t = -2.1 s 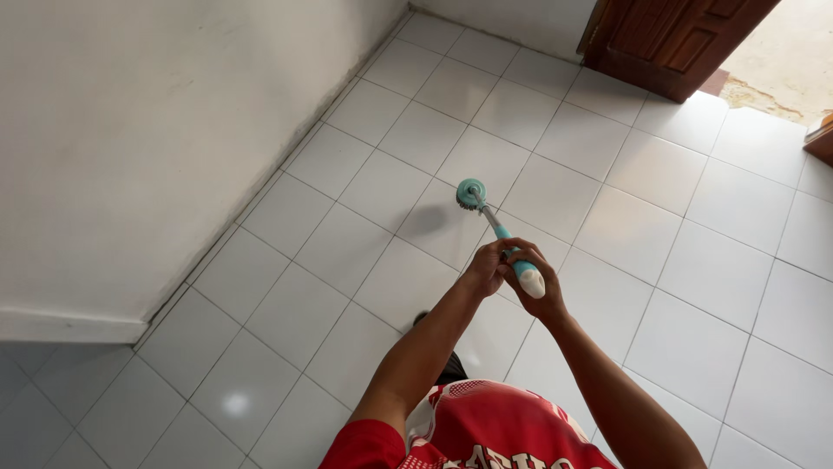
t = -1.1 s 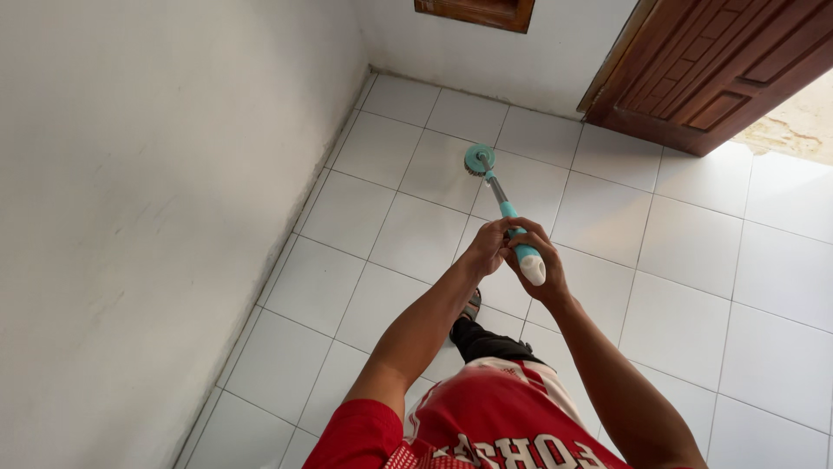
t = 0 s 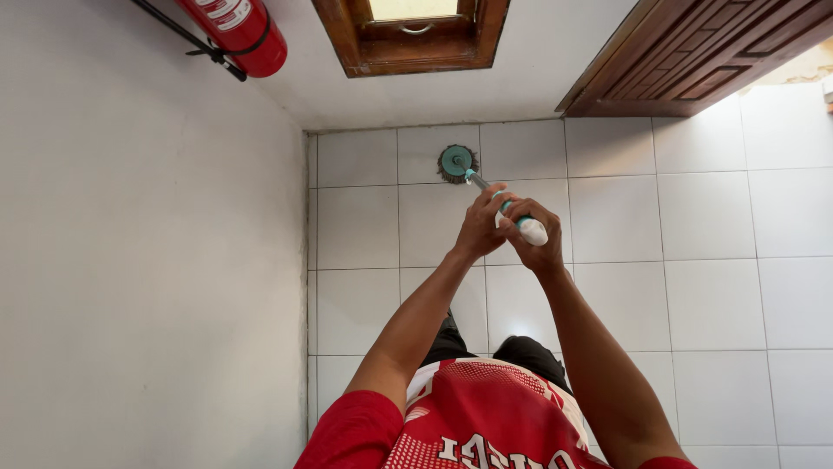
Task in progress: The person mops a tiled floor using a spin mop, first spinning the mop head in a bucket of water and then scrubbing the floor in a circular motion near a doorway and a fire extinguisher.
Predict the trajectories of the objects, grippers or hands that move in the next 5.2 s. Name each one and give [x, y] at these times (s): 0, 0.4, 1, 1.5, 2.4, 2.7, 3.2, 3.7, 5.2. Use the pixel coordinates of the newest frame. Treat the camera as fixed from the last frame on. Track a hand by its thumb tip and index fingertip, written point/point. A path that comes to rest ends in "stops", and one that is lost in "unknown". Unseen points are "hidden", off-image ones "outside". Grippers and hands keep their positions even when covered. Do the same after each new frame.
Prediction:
teal spin mop: [483, 185] [489, 175] [614, 155] [676, 158] [462, 122] [410, 125] [480, 127] [508, 131] [486, 127]
left hand: [511, 220]/[509, 199] [519, 207]/[513, 204] [644, 196]/[648, 185] [672, 225]/[671, 216] [502, 169]/[499, 164] [465, 160]/[463, 154] [532, 170]/[556, 146] [538, 185]/[553, 180] [515, 179]/[520, 175]
right hand: [502, 219]/[511, 222] [505, 211]/[513, 210] [699, 195]/[697, 202] [718, 212]/[717, 220] [484, 158]/[490, 160] [459, 150]/[456, 139] [564, 136]/[565, 140] [573, 168]/[567, 173] [538, 160]/[533, 170]

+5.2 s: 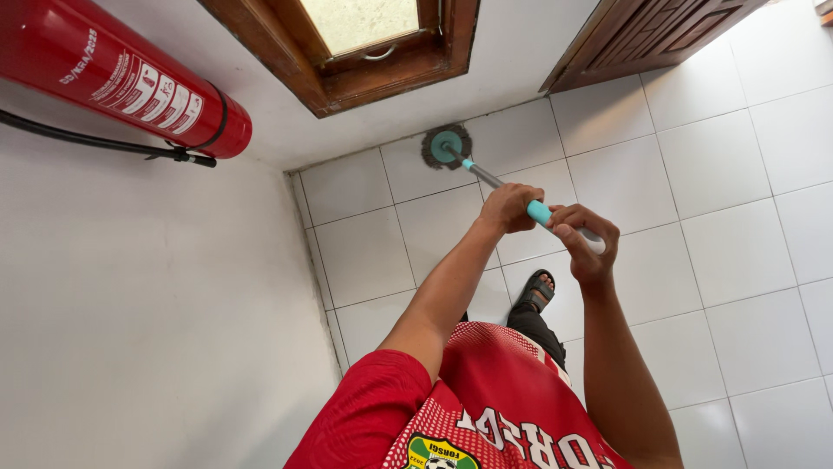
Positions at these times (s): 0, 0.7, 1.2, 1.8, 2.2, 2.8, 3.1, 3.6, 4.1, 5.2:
teal spin mop: [489, 179] [498, 185] [418, 191] [343, 216] [401, 189] [342, 232] [361, 240] [514, 213] [690, 178] [723, 103]
left hand: [527, 216]/[532, 211] [537, 217]/[550, 209] [471, 212]/[470, 212] [401, 231]/[399, 225] [458, 202]/[463, 195] [402, 236]/[397, 234] [415, 251]/[412, 243] [553, 225]/[563, 222] [692, 222]/[702, 211] [747, 157]/[762, 150]
right hand: [562, 226]/[557, 235] [576, 225]/[568, 237] [482, 233]/[487, 241] [407, 249]/[409, 252] [474, 210]/[471, 221] [406, 261]/[408, 265] [430, 272]/[437, 274] [626, 231]/[621, 241] [785, 245]/[776, 250] outside

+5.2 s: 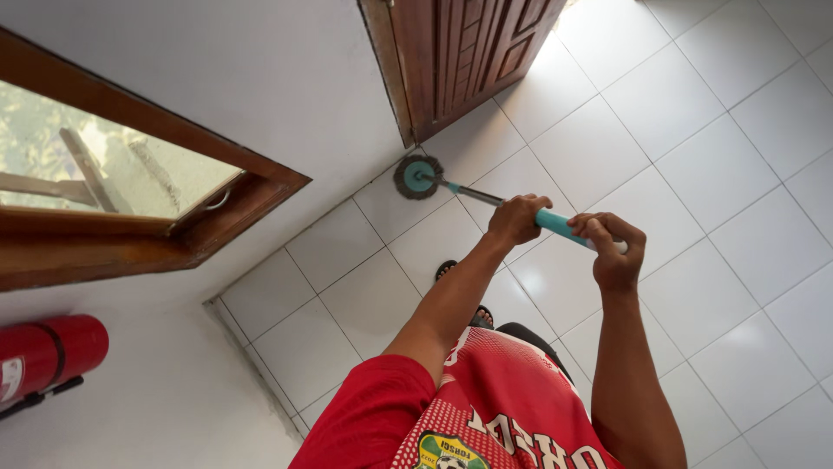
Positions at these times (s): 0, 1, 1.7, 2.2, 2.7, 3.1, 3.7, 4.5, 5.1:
teal spin mop: [483, 197] [417, 221] [536, 283] [593, 318] [525, 304] [567, 268] [563, 211] [488, 250] [641, 242]
left hand: [538, 219]/[548, 209] [469, 236]/[471, 231] [567, 314]/[573, 311] [601, 348]/[611, 345] [551, 321]/[558, 318] [591, 293]/[604, 293] [584, 250]/[587, 243] [530, 267]/[534, 261] [674, 266]/[686, 256]
right hand: [595, 224]/[580, 235] [489, 249]/[491, 257] [622, 366]/[615, 371] [668, 416]/[663, 420] [615, 364]/[609, 369] [675, 331]/[661, 340] [623, 278]/[619, 283] [594, 279]/[591, 291] [784, 292]/[767, 304]

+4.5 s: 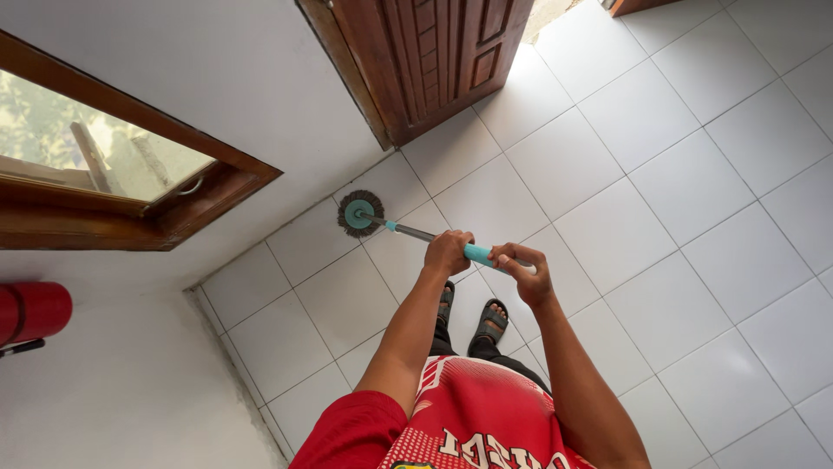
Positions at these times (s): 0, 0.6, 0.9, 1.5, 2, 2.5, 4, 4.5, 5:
teal spin mop: [416, 233] [555, 228] [523, 232] [430, 273] [429, 269] [288, 342] [392, 321] [307, 368] [190, 438]
left hand: [465, 255]/[469, 249] [597, 257]/[608, 247] [562, 255]/[569, 251] [480, 276]/[482, 271] [483, 280]/[488, 278] [358, 335]/[359, 331] [452, 332]/[450, 326] [373, 370]/[373, 361] [264, 416]/[261, 415]
right hand: [502, 258]/[499, 271] [667, 273]/[653, 284] [619, 267]/[614, 277] [522, 283]/[520, 293] [505, 311]/[500, 318] [336, 375]/[343, 379] [427, 399]/[436, 405] [327, 448]/[342, 444] outside

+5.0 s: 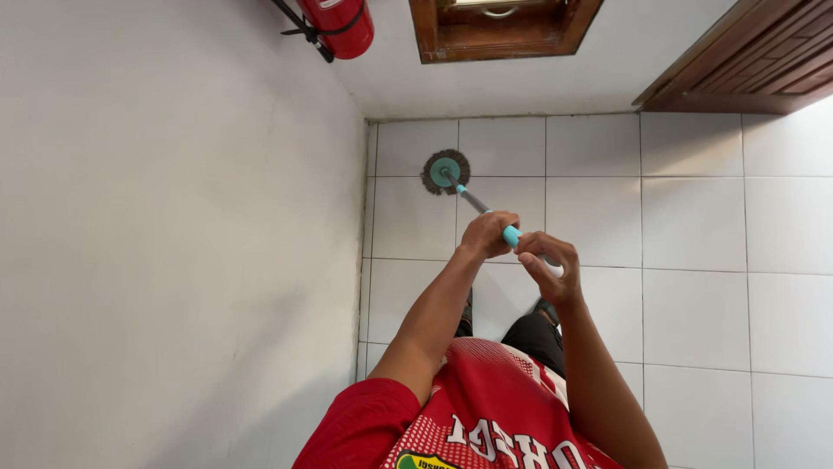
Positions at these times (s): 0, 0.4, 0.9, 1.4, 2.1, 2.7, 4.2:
teal spin mop: [476, 203] [432, 210] [507, 201] [447, 203] [466, 209] [501, 198] [694, 248]
left hand: [512, 237]/[511, 234] [472, 239]/[483, 221] [541, 241]/[561, 232] [488, 237]/[492, 234] [517, 240]/[527, 238] [538, 243]/[537, 236] [700, 299]/[713, 297]
right hand: [522, 254]/[524, 262] [493, 255]/[492, 259] [565, 262]/[557, 272] [501, 254]/[497, 260] [560, 249]/[544, 263] [527, 249]/[530, 262] [809, 332]/[784, 341]

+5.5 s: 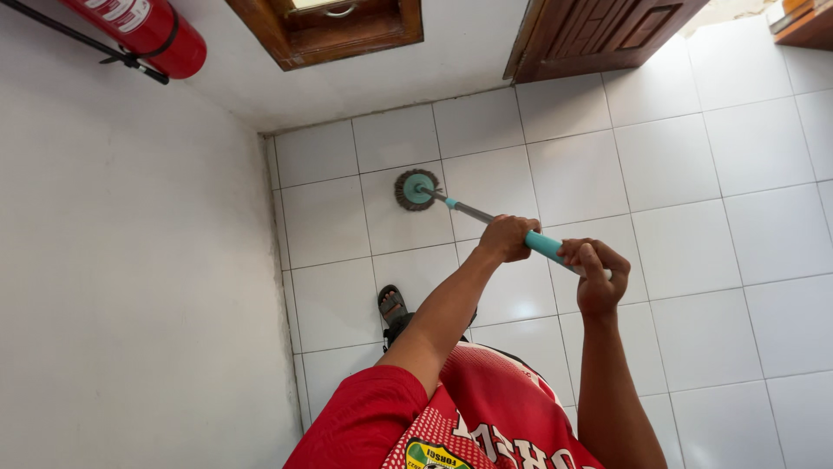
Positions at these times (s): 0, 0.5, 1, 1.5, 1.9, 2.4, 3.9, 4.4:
teal spin mop: [475, 214] [464, 218] [395, 230] [460, 218] [359, 230] [221, 254] [216, 261] [230, 272]
left hand: [526, 242]/[532, 238] [505, 249]/[508, 247] [440, 254]/[443, 247] [503, 254]/[508, 250] [410, 264]/[411, 261] [284, 278]/[283, 274] [290, 281]/[295, 276] [303, 287]/[310, 286]
right hand: [588, 248]/[571, 261] [541, 265]/[534, 276] [465, 264]/[464, 275] [514, 268]/[513, 282] [377, 292]/[389, 301] [234, 312]/[248, 316] [211, 320]/[233, 326] [253, 320]/[259, 332]

